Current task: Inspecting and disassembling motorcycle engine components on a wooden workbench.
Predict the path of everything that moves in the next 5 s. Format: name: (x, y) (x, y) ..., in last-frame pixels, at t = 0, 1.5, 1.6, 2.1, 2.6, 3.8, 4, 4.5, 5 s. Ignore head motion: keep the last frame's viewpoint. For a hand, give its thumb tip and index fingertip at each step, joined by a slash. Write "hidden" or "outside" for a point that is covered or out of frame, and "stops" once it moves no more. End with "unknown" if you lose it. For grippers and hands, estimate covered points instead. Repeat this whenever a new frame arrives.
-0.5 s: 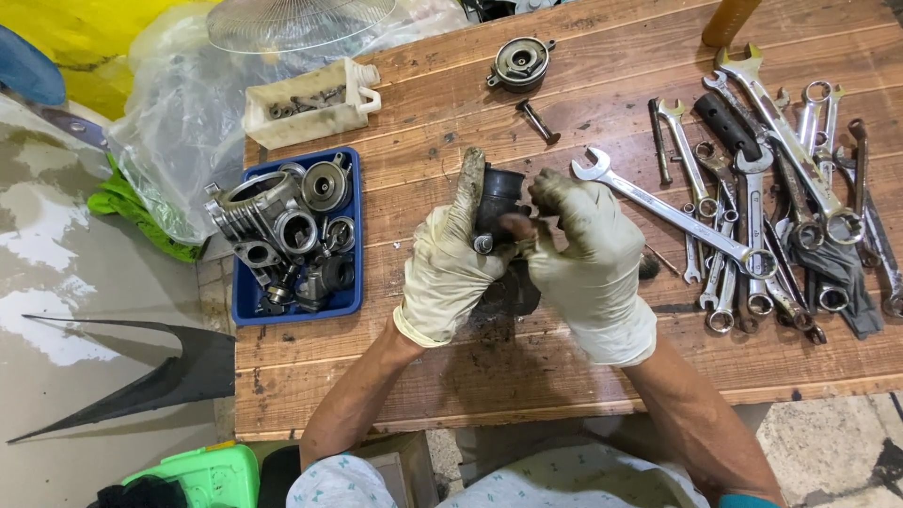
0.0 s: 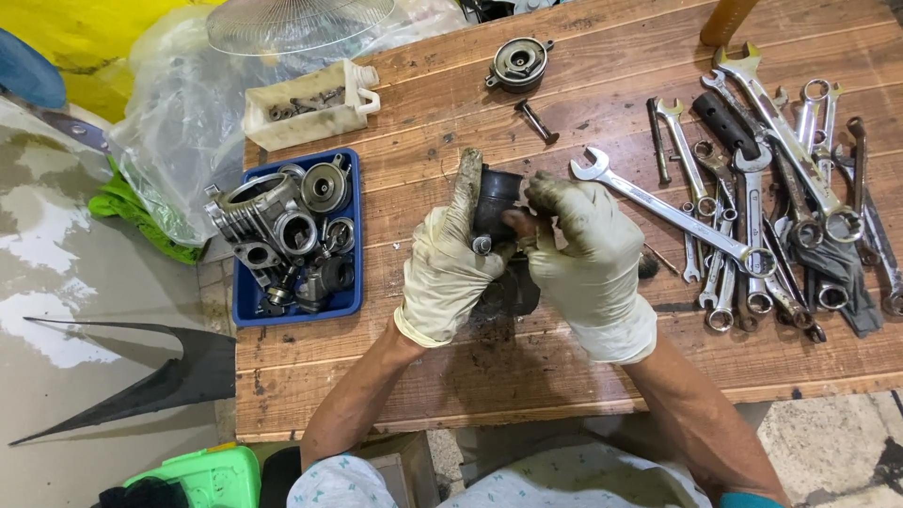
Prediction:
left hand: (514, 233)/(471, 174) (508, 243)/(477, 195) (506, 242)/(474, 194) (502, 241)/(473, 205) (509, 235)/(480, 210) (509, 230)/(480, 208) (510, 229)/(483, 210) (510, 237)/(481, 199) (508, 238)/(477, 196)

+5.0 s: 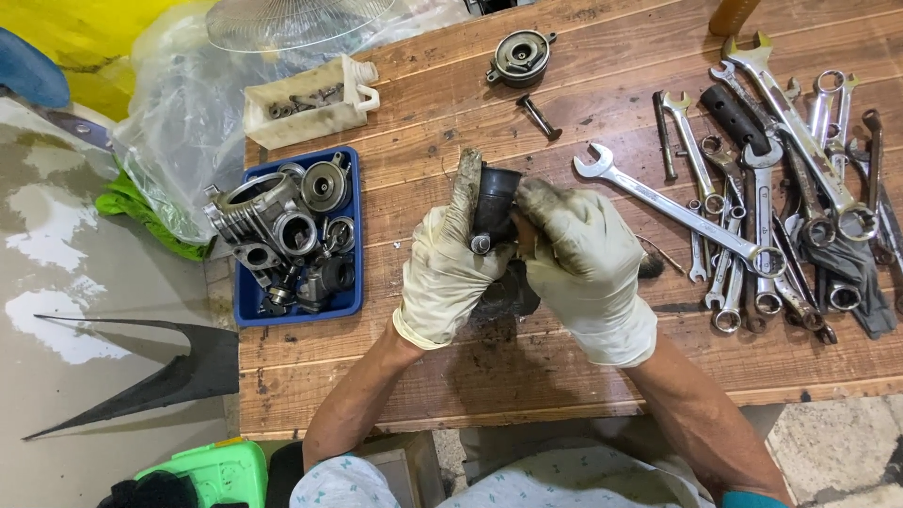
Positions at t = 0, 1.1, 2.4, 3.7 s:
left hand: (507, 239)/(475, 197) (504, 236)/(475, 198) (504, 239)/(476, 197) (503, 243)/(462, 177)

